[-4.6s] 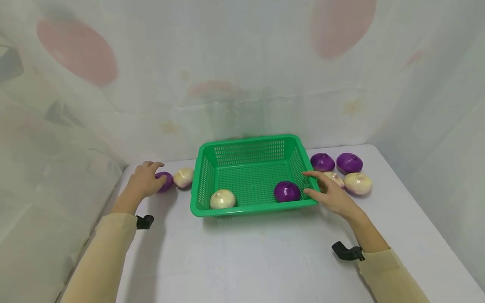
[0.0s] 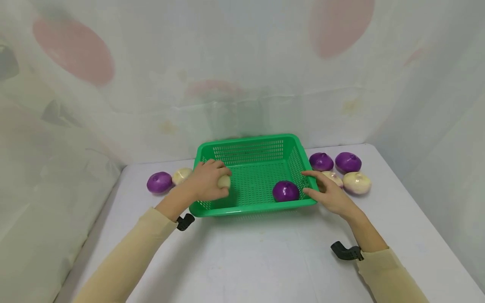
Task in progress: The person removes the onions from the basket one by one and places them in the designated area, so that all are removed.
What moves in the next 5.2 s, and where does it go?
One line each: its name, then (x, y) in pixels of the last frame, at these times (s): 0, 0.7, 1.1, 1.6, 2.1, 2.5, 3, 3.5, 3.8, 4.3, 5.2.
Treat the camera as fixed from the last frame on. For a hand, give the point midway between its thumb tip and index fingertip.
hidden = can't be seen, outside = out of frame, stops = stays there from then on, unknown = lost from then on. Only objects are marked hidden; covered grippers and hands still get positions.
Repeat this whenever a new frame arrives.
white onion: (220, 183) (195, 174) (182, 173) (173, 180) (175, 189) (178, 197) stops
left hand: (223, 184) (197, 171) (183, 169) (174, 176) (177, 187) (180, 191) (184, 195) (183, 196) (183, 195) (179, 189) (194, 175)

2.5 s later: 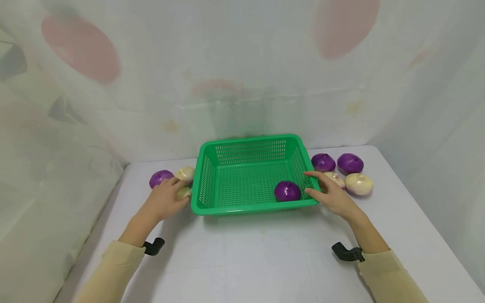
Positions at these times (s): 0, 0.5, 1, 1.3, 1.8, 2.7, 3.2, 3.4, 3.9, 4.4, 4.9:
left hand: (182, 189) (186, 193) (185, 195) (185, 194) (182, 187) (196, 174) (214, 174) (223, 174) (243, 178) (257, 179) (268, 182)

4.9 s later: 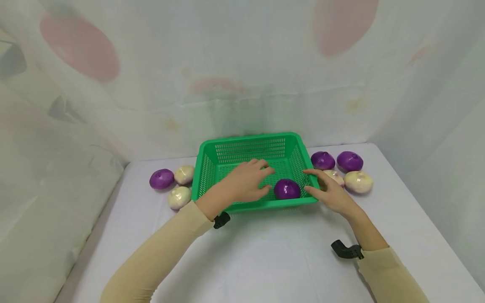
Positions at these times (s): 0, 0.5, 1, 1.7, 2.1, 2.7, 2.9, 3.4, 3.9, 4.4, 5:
purple onion: (287, 190) (287, 190) (287, 190) (287, 190) (289, 190) (287, 183) (285, 180) (272, 182) (258, 180) (240, 180) (213, 177)
left hand: (267, 180) (277, 182) (285, 183) (292, 191) (290, 191) (290, 184) (287, 181) (273, 185) (258, 183) (239, 182) (212, 178)

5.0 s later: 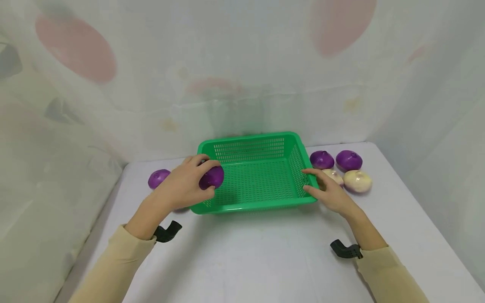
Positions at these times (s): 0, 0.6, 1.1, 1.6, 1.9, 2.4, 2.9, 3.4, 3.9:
purple onion: (211, 177) (182, 176) (165, 184) (156, 192) (154, 196) stops
left hand: (210, 177) (180, 178) (163, 184) (153, 191) (151, 195) stops

